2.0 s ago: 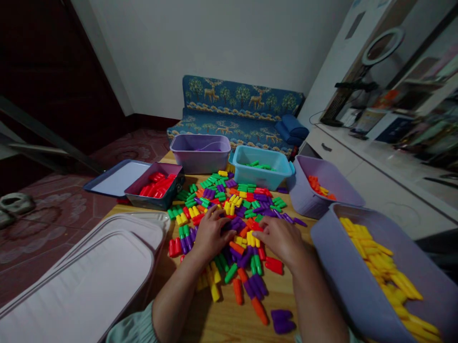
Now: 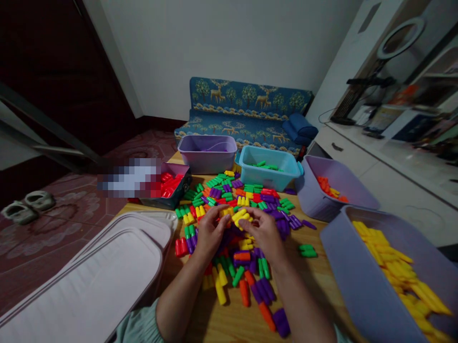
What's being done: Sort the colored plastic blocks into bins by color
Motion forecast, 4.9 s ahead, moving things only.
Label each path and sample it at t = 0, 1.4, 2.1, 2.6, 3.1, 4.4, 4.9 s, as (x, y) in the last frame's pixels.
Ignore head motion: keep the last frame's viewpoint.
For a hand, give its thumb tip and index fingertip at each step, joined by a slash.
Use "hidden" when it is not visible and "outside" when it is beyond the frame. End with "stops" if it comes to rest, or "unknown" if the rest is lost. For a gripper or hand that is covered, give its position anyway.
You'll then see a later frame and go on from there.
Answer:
bunch of yellow blocks: (241, 217) (278, 208) hidden hidden hidden hidden hidden
bunch of purple blocks: hidden hidden hidden hidden hidden (281, 238) (280, 228)
left hand: (229, 215)/(229, 208) (237, 220)/(239, 205) (239, 224)/(245, 219) (241, 237)/(245, 227) (240, 222)/(242, 219) (232, 240)/(230, 227) (230, 233)/(228, 231)
right hand: (238, 219)/(238, 212) (274, 209)/(274, 209) (280, 213)/(280, 206) (273, 230)/(267, 213) (269, 215)/(269, 212) (278, 244)/(278, 238) (277, 233)/(279, 220)

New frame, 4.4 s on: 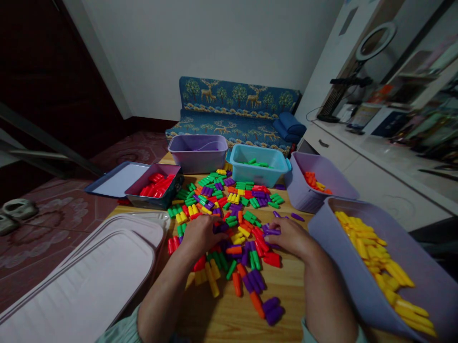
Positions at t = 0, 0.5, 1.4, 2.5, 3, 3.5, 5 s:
bunch of purple blocks: (271, 231) (271, 222) (240, 217) (249, 215) (229, 214) (228, 214) (220, 191)
left hand: (224, 236)/(222, 223) (222, 229)/(221, 227) (236, 223)/(232, 230) (229, 212)/(225, 207) (238, 222)/(232, 204) (237, 220)/(234, 210) (230, 199)/(228, 187)
right hand: (268, 237)/(269, 231) (268, 226)/(270, 215) (236, 223)/(238, 214) (245, 220)/(249, 210) (233, 226)/(230, 210) (233, 220)/(232, 212) (225, 194)/(223, 188)

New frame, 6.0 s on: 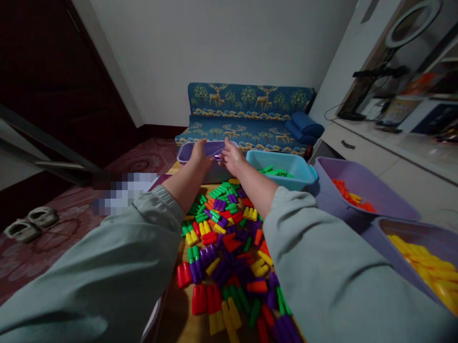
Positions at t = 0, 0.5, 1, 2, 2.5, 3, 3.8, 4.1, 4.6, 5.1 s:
bunch of purple blocks: (211, 157) (202, 157) stops
bunch of green blocks: hidden hidden hidden hidden hidden (257, 231) (244, 219) (247, 221) (253, 223) (255, 221)
right hand: (227, 136)/(221, 145) (255, 218)/(251, 214) (259, 236)/(248, 214) (277, 237)/(275, 226) (273, 234)/(260, 221) (253, 226)/(252, 221) (251, 231)/(251, 224) (262, 231)/(266, 224) (260, 229)/(263, 215) (251, 229)/(250, 220)

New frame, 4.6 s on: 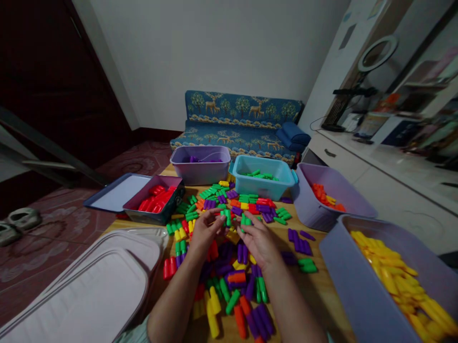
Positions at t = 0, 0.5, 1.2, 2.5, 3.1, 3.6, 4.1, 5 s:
bunch of purple blocks: hidden hidden hidden hidden hidden (242, 233) (249, 227) (235, 222)
left hand: (227, 217)/(222, 212) (240, 217)/(233, 208) (257, 191)/(256, 182) (221, 218)/(221, 214) (218, 234)/(227, 222) (224, 237)/(227, 228) (223, 240)/(225, 230) (232, 216)/(236, 218)
right hand: (241, 224)/(246, 212) (233, 224)/(234, 217) (261, 190)/(263, 187) (263, 227)/(260, 222) (246, 237)/(233, 225) (244, 240)/(236, 223) (248, 234)/(242, 219) (235, 223)/(236, 213)

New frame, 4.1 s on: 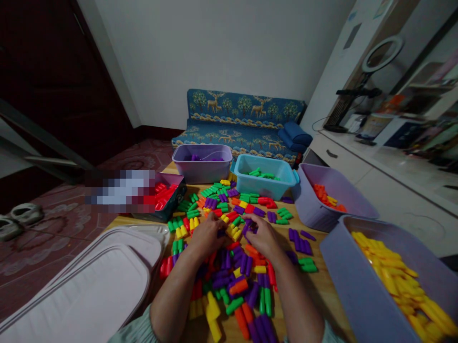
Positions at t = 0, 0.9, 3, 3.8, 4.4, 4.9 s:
bunch of purple blocks: (250, 226) (236, 221) (203, 159) hidden hidden hidden
left hand: (224, 238)/(226, 229) (233, 215)/(237, 217) (194, 146)/(199, 144) unknown
right hand: (249, 233)/(243, 218) (236, 222)/(238, 212) (230, 159)/(219, 160) unknown

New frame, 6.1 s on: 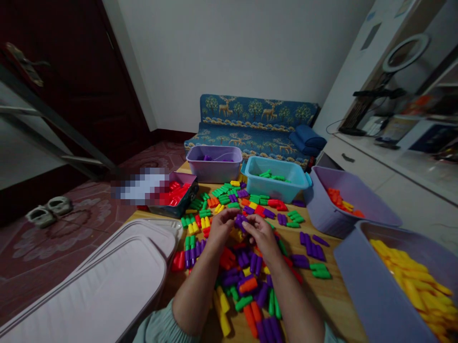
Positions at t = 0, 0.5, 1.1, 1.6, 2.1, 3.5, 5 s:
bunch of purple blocks: (241, 222) (244, 219) (237, 223) (219, 159) (225, 159) stops
left hand: (236, 223)/(239, 212) (242, 218)/(239, 214) (217, 201)/(227, 199) (207, 158)/(209, 157) unknown
right hand: (244, 222)/(246, 221) (243, 219)/(246, 215) (238, 216)/(237, 217) (226, 149)/(226, 156) (185, 207)/(182, 205) (221, 209)/(218, 208) (253, 219)/(251, 213)

